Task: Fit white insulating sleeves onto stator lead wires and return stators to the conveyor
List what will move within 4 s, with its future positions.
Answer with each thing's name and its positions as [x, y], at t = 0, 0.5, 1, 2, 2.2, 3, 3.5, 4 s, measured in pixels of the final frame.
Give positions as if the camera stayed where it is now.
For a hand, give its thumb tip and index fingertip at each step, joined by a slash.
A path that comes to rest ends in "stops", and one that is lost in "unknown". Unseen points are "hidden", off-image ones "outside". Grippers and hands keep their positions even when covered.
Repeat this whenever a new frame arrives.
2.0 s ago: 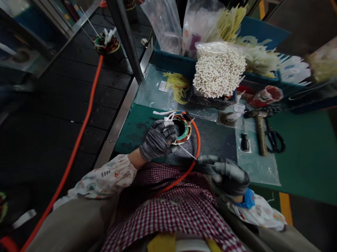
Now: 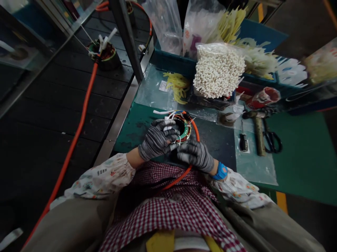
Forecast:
wound stator with orange cable: [179, 129] [177, 127] [176, 127] [179, 143] [180, 146] [195, 141] [197, 137] [198, 135]
thin white insulating sleeve: [186, 128] [196, 121] [194, 132] [191, 161] [184, 158] hidden hidden hidden
small white squeeze bottle: [231, 117] [232, 117] [233, 117] [186, 160] [187, 160] [207, 148] [218, 141] [224, 145]
left hand: [177, 142]/[178, 137] [175, 148]/[174, 137] [179, 118]/[176, 115] [174, 150]/[176, 133] [175, 151]/[179, 135] [206, 137]/[203, 125] [213, 126]/[207, 123] [213, 126]/[206, 121]
right hand: [176, 154]/[174, 150] [210, 121]/[209, 120] [232, 113]/[237, 115] [180, 162]/[181, 154] [179, 160]/[184, 156] [199, 149]/[205, 150] [207, 140]/[211, 140] [218, 144]/[216, 142]

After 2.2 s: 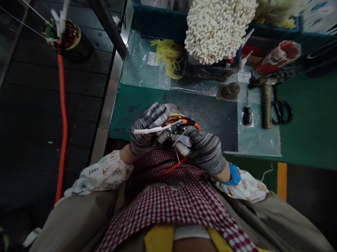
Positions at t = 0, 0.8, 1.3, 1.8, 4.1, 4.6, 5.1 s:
wound stator with orange cable: [174, 126] [191, 120] [194, 116] [195, 114] hidden outside hidden
small white squeeze bottle: [182, 140] [204, 126] [216, 117] [223, 120] [238, 84] [238, 84] [237, 88]
left hand: [170, 132]/[170, 114] [203, 113]/[200, 101] [212, 102]/[205, 98] [212, 100]/[204, 97] unknown
right hand: [175, 141]/[180, 137] [196, 128]/[203, 128] [206, 118]/[210, 117] [218, 121]/[216, 119] [47, 132]/[60, 134] [148, 127]/[139, 122] [237, 85]/[244, 78]

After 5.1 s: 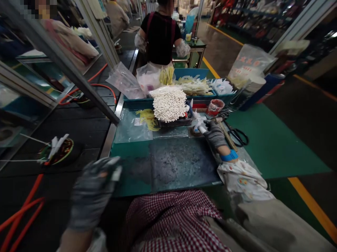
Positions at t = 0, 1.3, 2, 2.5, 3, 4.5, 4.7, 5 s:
small white squeeze bottle: [201, 128] [191, 138] [187, 135] [185, 137] [185, 138] [193, 140] [195, 140] [191, 141]
dark gray rag: [225, 113] [226, 113] [194, 127] [194, 127] [193, 126] [196, 127] [195, 128] [209, 123]
left hand: [123, 165]/[127, 156] [192, 144]/[191, 133] [191, 141]/[188, 135] [186, 143]/[185, 139] [186, 143]/[187, 140] [196, 142]/[190, 140] [197, 139]/[196, 141] [197, 146]/[188, 143]
right hand: [199, 126]/[202, 121] [227, 115]/[226, 109] [193, 130]/[191, 127] [194, 129]/[193, 128] [193, 131]/[192, 130] [198, 130]/[195, 133] [197, 130]/[193, 134] [212, 122]/[207, 127]

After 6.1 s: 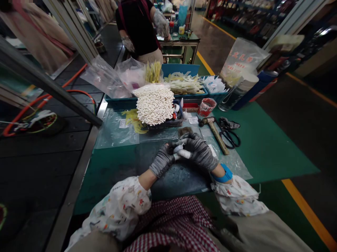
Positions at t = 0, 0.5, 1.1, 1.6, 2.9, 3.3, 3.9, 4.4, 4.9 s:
small white squeeze bottle: [179, 148] [187, 130] stops
labeled white glue bottle: hidden hidden hidden [205, 92] [177, 148] [183, 156] [184, 167] [174, 158] [173, 158]
left hand: [187, 155]/[182, 146] [173, 142]/[170, 137] [172, 142]/[170, 137] [172, 142]/[172, 138] [177, 151]/[177, 144] [182, 161]/[181, 153] [184, 169]/[183, 164] [177, 160]/[172, 156] [174, 159]/[170, 155]
right hand: [177, 151]/[176, 147] [185, 128]/[189, 127] unknown

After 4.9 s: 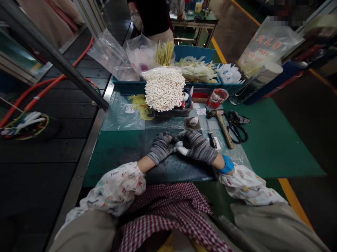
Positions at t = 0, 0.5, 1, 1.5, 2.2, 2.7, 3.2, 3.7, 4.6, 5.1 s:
small white squeeze bottle: [194, 121] [194, 121] [194, 121] [194, 121] [194, 121] [194, 121] [195, 119] [194, 116] [202, 109] [198, 118]
left hand: [178, 148]/[174, 144] [176, 146]/[174, 143] [180, 149]/[174, 143] [179, 149]/[173, 143] [178, 131]/[179, 126] [192, 127]/[193, 119] [193, 125]/[193, 120] [194, 124]/[192, 121] [201, 120]/[194, 122] [203, 130]/[198, 130]
right hand: [178, 145]/[179, 138] [177, 147]/[180, 137] [179, 145]/[177, 142] [179, 144]/[179, 143] [193, 144]/[189, 138] [193, 119]/[198, 121] [192, 117]/[201, 121] [193, 117]/[199, 121] [195, 104]/[207, 113] [189, 113]/[198, 127]

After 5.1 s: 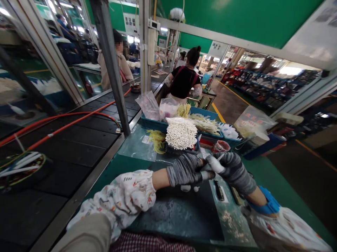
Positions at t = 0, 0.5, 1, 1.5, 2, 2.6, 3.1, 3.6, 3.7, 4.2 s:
small white squeeze bottle: [212, 162] [217, 170] [213, 162] [208, 160] [207, 160] [204, 163] stops
right hand: [205, 156]/[210, 170] [208, 165]/[216, 177] [208, 160]/[213, 162] [204, 156]/[211, 160] [203, 159]/[208, 159] [200, 161]/[206, 163] [202, 163]/[203, 159] [200, 162]/[204, 159] [201, 162]/[205, 162] [200, 162]/[206, 163]

